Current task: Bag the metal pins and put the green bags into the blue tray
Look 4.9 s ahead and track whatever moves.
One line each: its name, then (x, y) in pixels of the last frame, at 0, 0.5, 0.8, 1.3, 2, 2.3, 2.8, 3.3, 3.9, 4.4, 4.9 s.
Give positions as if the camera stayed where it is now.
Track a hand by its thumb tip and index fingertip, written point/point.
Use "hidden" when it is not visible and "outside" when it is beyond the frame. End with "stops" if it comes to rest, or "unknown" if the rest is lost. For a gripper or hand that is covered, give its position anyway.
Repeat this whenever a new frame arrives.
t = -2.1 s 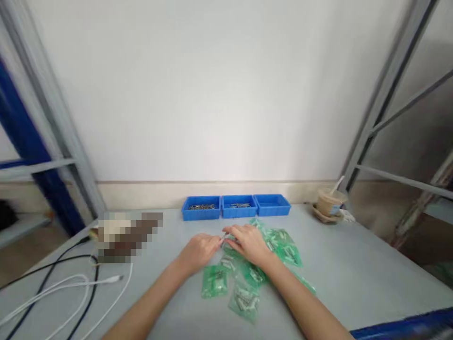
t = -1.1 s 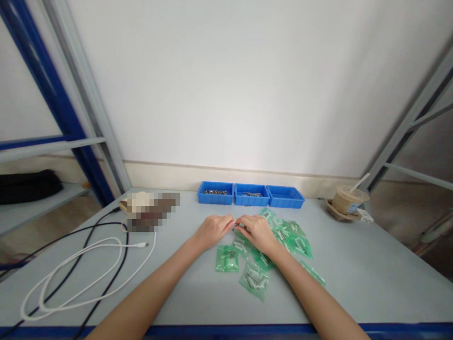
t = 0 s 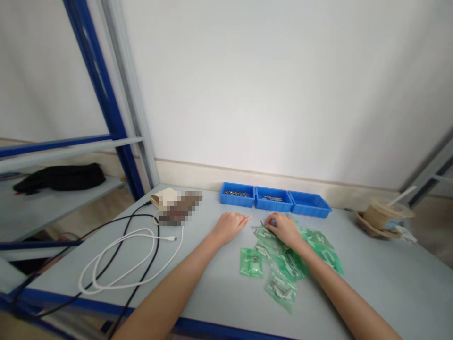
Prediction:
left hand: (249, 217)/(243, 226) (250, 221)/(242, 228) (254, 225)/(252, 219) (254, 222)/(250, 226) (257, 223)/(256, 226) stops
right hand: (268, 225)/(267, 224) (259, 225)/(260, 226) (261, 222)/(261, 224) (258, 223)/(257, 222) (260, 224)/(257, 223) (260, 223)/(257, 224) (260, 224)/(256, 223) (260, 227)/(256, 226) (262, 225)/(256, 223) (261, 225)/(256, 225) (264, 222)/(257, 220)

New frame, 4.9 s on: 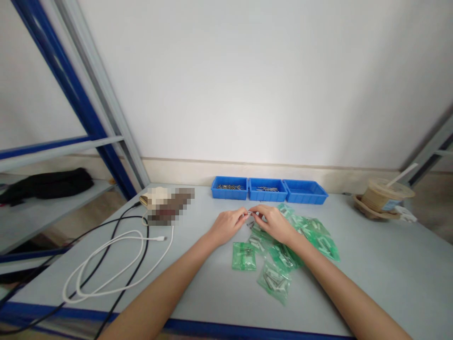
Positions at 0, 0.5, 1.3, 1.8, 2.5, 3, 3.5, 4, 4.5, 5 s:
small metal pin: (250, 212) (249, 215) (262, 189) hidden hidden hidden hidden hidden hidden hidden
left hand: (248, 216)/(247, 220) (247, 217)/(246, 221) (238, 207)/(236, 219) (239, 211)/(236, 220) (246, 217)/(245, 220) (248, 213)/(245, 225) (249, 212)/(244, 223) (249, 214)/(246, 221) stops
right hand: (255, 216)/(248, 214) (252, 219)/(246, 216) (263, 191)/(264, 195) (263, 205)/(260, 206) (248, 214)/(249, 216) (250, 216)/(248, 216) (252, 215)/(249, 212) (252, 216)/(249, 214) (251, 216)/(250, 214) (253, 218)/(250, 217)

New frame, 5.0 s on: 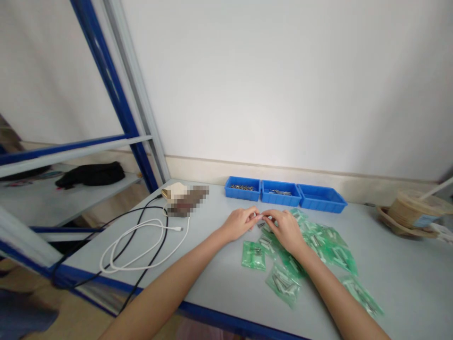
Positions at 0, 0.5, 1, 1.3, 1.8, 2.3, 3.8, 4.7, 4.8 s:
small metal pin: (261, 215) (260, 215) (260, 205) hidden hidden hidden hidden hidden hidden
small metal pin: hidden hidden hidden (259, 224) (260, 214) stops
left hand: (261, 217)/(259, 221) (259, 213)/(257, 227) (252, 206)/(250, 220) (256, 212)/(253, 221) (258, 218)/(257, 218) (259, 217)/(259, 218) (259, 216)/(257, 224) (261, 219)/(260, 214) (261, 219)/(260, 214)
right hand: (264, 218)/(261, 217) (263, 218)/(260, 217) (265, 206)/(264, 205) (264, 225)/(264, 224) (263, 215)/(261, 214) (264, 214)/(262, 217) (263, 219)/(260, 216) (266, 216)/(262, 215) (267, 217)/(262, 216)

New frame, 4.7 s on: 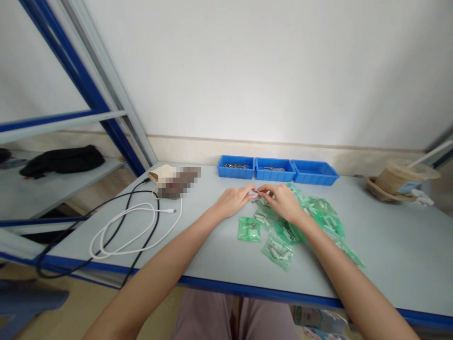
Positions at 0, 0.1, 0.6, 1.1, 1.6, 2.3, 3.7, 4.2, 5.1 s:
small metal pin: (256, 191) (255, 193) (254, 193) (264, 167) hidden hidden hidden hidden hidden
small metal pin: hidden hidden hidden hidden (252, 194) (251, 189) (253, 193) (267, 163) hidden
left hand: (255, 196)/(253, 191) (255, 196)/(254, 192) (254, 193)/(248, 204) (245, 184)/(241, 199) (251, 195)/(249, 194) (248, 191)/(250, 194) (251, 193)/(248, 201) (246, 184)/(246, 183) (249, 191)/(244, 197)
right hand: (260, 193)/(256, 192) (261, 194)/(255, 193) (256, 198)/(255, 197) (270, 169)/(268, 167) (254, 196)/(253, 197) (256, 192)/(252, 190) (256, 198)/(251, 196) (269, 161)/(266, 165) (281, 199)/(280, 199)

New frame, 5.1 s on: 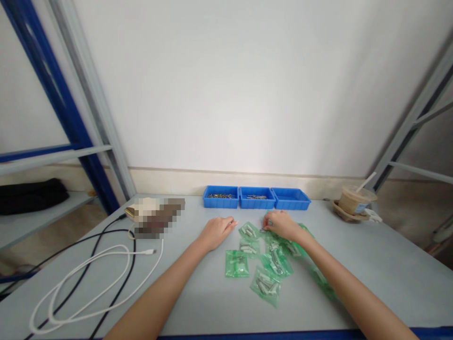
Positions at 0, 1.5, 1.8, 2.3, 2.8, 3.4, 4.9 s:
small metal pin: hidden (244, 226) (245, 227) (244, 227) (245, 228) (266, 198) hidden
left hand: (236, 223)/(232, 229) (244, 225)/(243, 234) (244, 227)/(241, 236) (243, 227)/(239, 235) (243, 228)/(239, 235) (234, 218)/(230, 232) (246, 229)/(244, 237)
right hand: (267, 228)/(266, 228) (248, 230)/(245, 228) (247, 230)/(245, 230) (246, 232)/(243, 230) (247, 231)/(244, 231) (269, 198)/(268, 198) (248, 230)/(248, 228)

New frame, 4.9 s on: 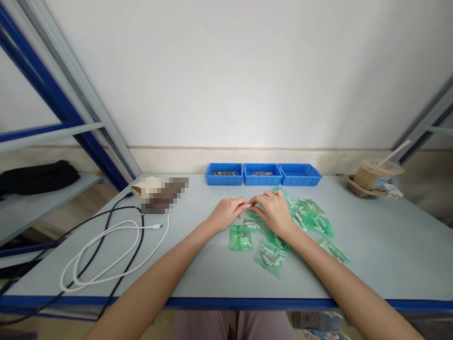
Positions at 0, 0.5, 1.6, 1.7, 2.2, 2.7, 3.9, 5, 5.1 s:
left hand: (249, 205)/(247, 213) (246, 203)/(248, 206) (249, 205)/(247, 206) (248, 204)/(248, 207) (249, 205)/(247, 214) (247, 205)/(248, 206) (246, 202)/(242, 216) (241, 201)/(239, 208) (242, 203)/(241, 202)
right hand: (251, 206)/(251, 205) (252, 207)/(249, 202) (254, 204)/(245, 199) (256, 204)/(245, 199) (252, 208)/(245, 198) (252, 206)/(251, 207) (248, 209)/(243, 199) (265, 200)/(264, 201) (264, 198)/(262, 200)

